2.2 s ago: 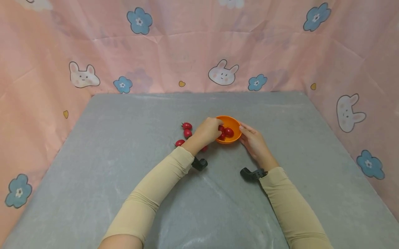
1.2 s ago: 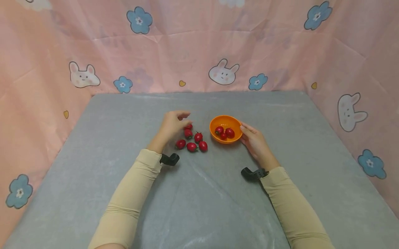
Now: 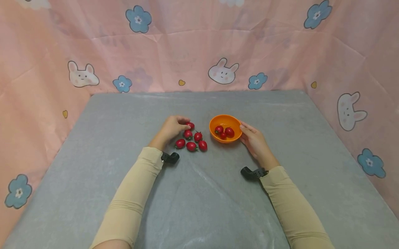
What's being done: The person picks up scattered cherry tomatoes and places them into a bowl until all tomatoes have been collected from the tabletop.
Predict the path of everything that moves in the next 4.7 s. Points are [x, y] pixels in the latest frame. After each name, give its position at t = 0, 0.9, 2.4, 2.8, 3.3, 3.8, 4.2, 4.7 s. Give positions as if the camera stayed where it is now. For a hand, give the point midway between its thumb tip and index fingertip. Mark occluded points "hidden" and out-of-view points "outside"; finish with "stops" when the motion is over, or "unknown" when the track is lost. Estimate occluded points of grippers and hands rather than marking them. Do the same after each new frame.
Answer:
red cherry tomato: [190, 126] [206, 116] [227, 132] [229, 135] stops
left hand: [197, 124] [212, 116] [236, 132] [235, 133] [220, 127] [205, 133] [203, 139] [203, 142]

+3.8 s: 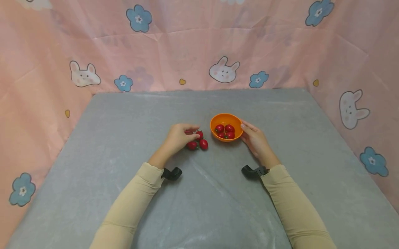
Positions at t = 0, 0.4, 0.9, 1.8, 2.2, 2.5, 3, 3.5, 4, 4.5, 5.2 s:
red cherry tomato: [192, 145] [192, 145] [193, 144] [195, 141] [201, 129] [215, 125] [228, 124] [231, 123] [228, 127] stops
left hand: [206, 132] [204, 138] [204, 141] [205, 141] [212, 130] [226, 126] [238, 124] [241, 123] [238, 127] [235, 124] [211, 123]

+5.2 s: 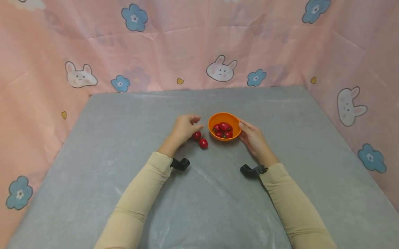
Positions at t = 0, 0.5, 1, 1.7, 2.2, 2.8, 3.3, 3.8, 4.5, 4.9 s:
red cherry tomato: [197, 136] [197, 136] [197, 134] [197, 135] [196, 133] [200, 127] [206, 126] [214, 126] [216, 128] [217, 129]
left hand: [208, 123] [210, 133] [208, 132] [207, 134] [206, 133] [210, 126] [216, 126] [222, 126] [227, 127] [228, 129]

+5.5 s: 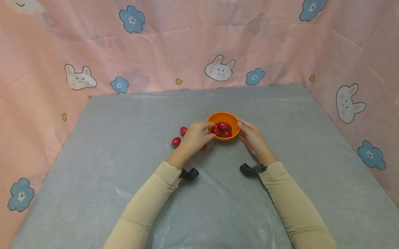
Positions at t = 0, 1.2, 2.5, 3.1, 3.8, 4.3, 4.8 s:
red cherry tomato: [204, 147] [201, 143] [206, 131] [217, 125] [224, 127] stops
left hand: [221, 130] [212, 139] [217, 131] [228, 125] [232, 128] [197, 119] [192, 124]

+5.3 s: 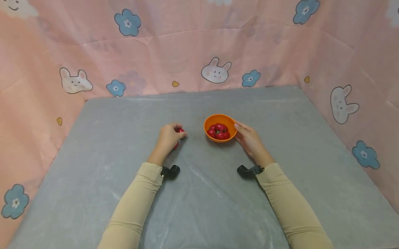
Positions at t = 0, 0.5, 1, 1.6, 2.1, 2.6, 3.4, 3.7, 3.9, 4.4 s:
red cherry tomato: [181, 131] [195, 119] [214, 116] [226, 119] [229, 125] stops
red cherry tomato: [175, 145] [175, 145] [175, 145] [175, 145] [175, 145] [175, 145] [174, 145] [175, 144] [176, 140] [197, 122]
left hand: [191, 130] [206, 119] [226, 116] [235, 118] [233, 118] [202, 121] [184, 140] [184, 143] [185, 139] [205, 123]

